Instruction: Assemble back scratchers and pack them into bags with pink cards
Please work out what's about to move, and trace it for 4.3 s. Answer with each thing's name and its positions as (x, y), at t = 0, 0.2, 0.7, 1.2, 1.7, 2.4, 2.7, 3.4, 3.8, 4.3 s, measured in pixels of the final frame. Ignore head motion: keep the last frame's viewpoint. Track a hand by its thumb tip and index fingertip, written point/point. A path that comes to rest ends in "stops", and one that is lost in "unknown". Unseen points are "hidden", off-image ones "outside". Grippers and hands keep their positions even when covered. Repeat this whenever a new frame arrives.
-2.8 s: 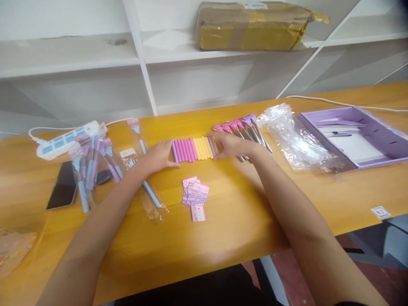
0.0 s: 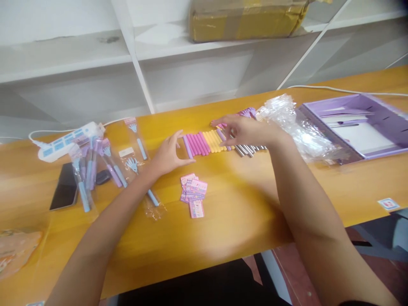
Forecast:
purple handle tube: (188, 147) (193, 147) (194, 148) (195, 151) (197, 152) (215, 153) (216, 151) (225, 140) stops
row of pink and yellow handle tubes: (205, 143) (205, 143) (205, 143) (205, 143) (205, 143) (205, 143) (205, 143) (205, 143) (205, 143) (189, 147)
left hand: (194, 162)/(185, 130) (201, 162)/(189, 126) (201, 160)/(189, 130) (201, 162)/(191, 132) (202, 162)/(195, 135) (177, 149)/(179, 142) (177, 153)/(181, 146) (184, 155)/(187, 147) stops
right hand: (219, 146)/(210, 127) (200, 162)/(187, 131) (195, 162)/(186, 141) (196, 165)/(185, 144) (198, 163)/(185, 147) (226, 130)/(221, 125) (211, 168)/(212, 156) (232, 143)/(232, 140) (226, 140)/(226, 141) (222, 139)/(224, 139)

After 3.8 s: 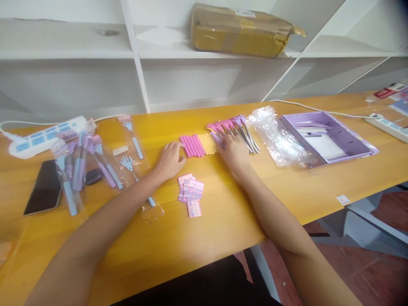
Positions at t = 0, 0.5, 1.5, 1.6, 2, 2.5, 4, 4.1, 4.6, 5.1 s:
purple handle tube: (218, 139) (220, 140) (236, 137) (239, 138) (237, 142) (227, 151) (238, 148) (240, 147) (233, 146) (238, 143)
purple handle tube: (215, 139) (216, 139) (229, 139) (231, 142) (230, 144) (221, 154) (236, 150) (237, 148) (232, 148) (236, 144)
left hand: (181, 157)/(186, 148) (181, 157)/(186, 149) (180, 156)/(182, 150) (181, 157)/(183, 149) (184, 159)/(187, 151) (183, 159)/(187, 151) (213, 143)/(212, 130) (211, 143)/(212, 131) (211, 143)/(215, 131) (194, 165)/(190, 133)
right hand: (221, 143)/(221, 144) (218, 142)/(218, 142) (229, 145)/(233, 151) (232, 147)/(237, 153) (232, 147)/(237, 155) (219, 155)/(234, 163) (235, 151)/(237, 156) (236, 149)/(238, 151) (230, 150)/(233, 155) (235, 144)/(237, 150)

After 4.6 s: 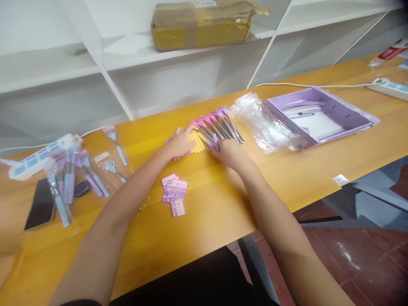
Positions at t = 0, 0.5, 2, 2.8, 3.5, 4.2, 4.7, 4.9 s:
purple handle tube: (215, 141) (220, 138) (210, 128) (206, 130) (207, 131) (205, 132) stops
purple handle tube: (212, 144) (215, 140) (205, 132) (202, 134) stops
row of pink and yellow handle tubes: (191, 145) (185, 145) (182, 147) (181, 148) stops
left hand: (193, 142)/(195, 130) (177, 167)/(170, 136) (183, 165)/(177, 140) stops
right hand: (211, 146)/(216, 150) (214, 140)/(219, 145) (203, 132)/(210, 139) (199, 135)/(208, 138) (202, 136)/(210, 140) (198, 135)/(208, 140) (199, 136)/(207, 139) (198, 134)/(205, 135)

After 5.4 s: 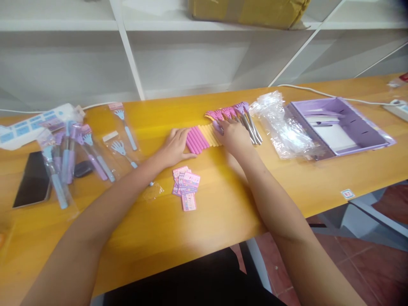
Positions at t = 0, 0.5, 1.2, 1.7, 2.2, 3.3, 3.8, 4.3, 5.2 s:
purple handle tube: (217, 128) (216, 128) (216, 136) stops
purple back scratcher: (68, 159) (68, 159) (68, 159) (68, 159) (66, 164) hidden (122, 152) (120, 166) (117, 191)
clear plastic bag: (68, 157) (68, 157) (68, 157) (68, 157) (64, 162) hidden (121, 153) (117, 167) (108, 203)
pink card: hidden hidden hidden hidden hidden hidden (164, 49) (163, 63) (161, 102)
left hand: (196, 157)/(194, 129) (196, 157)/(194, 129) (178, 132)/(168, 114) unknown
right hand: (216, 128)/(220, 129) (215, 127)/(221, 127) (244, 116)/(241, 117) (244, 120)/(241, 118) (239, 121)/(236, 120) (181, 110)/(175, 103) (122, 104)/(119, 123) (149, 100)/(155, 44) unknown

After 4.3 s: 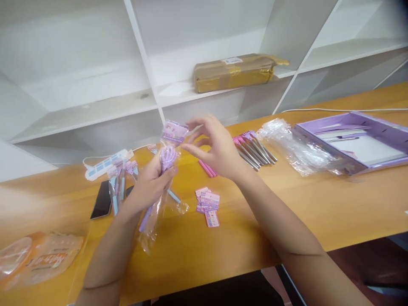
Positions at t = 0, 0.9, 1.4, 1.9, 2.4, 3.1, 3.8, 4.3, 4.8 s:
purple back scratcher: (167, 179) (165, 194) (169, 197) (169, 195) (219, 160) (219, 185) (212, 169) (222, 195) (218, 199)
clear plastic bag: (167, 178) (165, 194) (170, 197) (174, 191) (229, 120) (258, 97) (278, 136) hidden hidden
pink card: (188, 133) (189, 148) (201, 155) (206, 198) hidden hidden hidden hidden hidden
right hand: (183, 146)/(185, 126) (194, 146)/(185, 130) (203, 142)/(205, 151) (206, 186)/(211, 181) (239, 92)/(224, 106) (249, 137)/(252, 142) (278, 137)/(274, 133) (205, 191)/(220, 202) (203, 193)/(220, 206)

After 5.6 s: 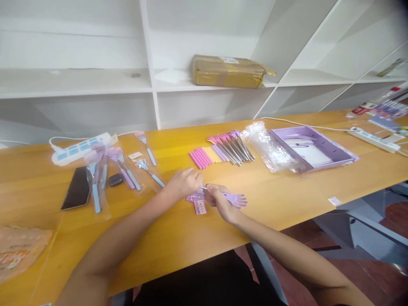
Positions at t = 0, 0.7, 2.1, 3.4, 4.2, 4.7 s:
purple back scratcher: (214, 192) (204, 210) (228, 204) (213, 215) (233, 222) (236, 237)
left hand: (194, 177)/(193, 184) (204, 185)/(193, 192) (204, 182)/(198, 188) (201, 181)/(188, 186) (213, 192)/(201, 198) unknown
right hand: (206, 184)/(215, 197) (185, 211)/(210, 216) (210, 188)/(215, 199) (206, 199)/(210, 219) (206, 216)/(217, 223) (220, 204)/(214, 225)

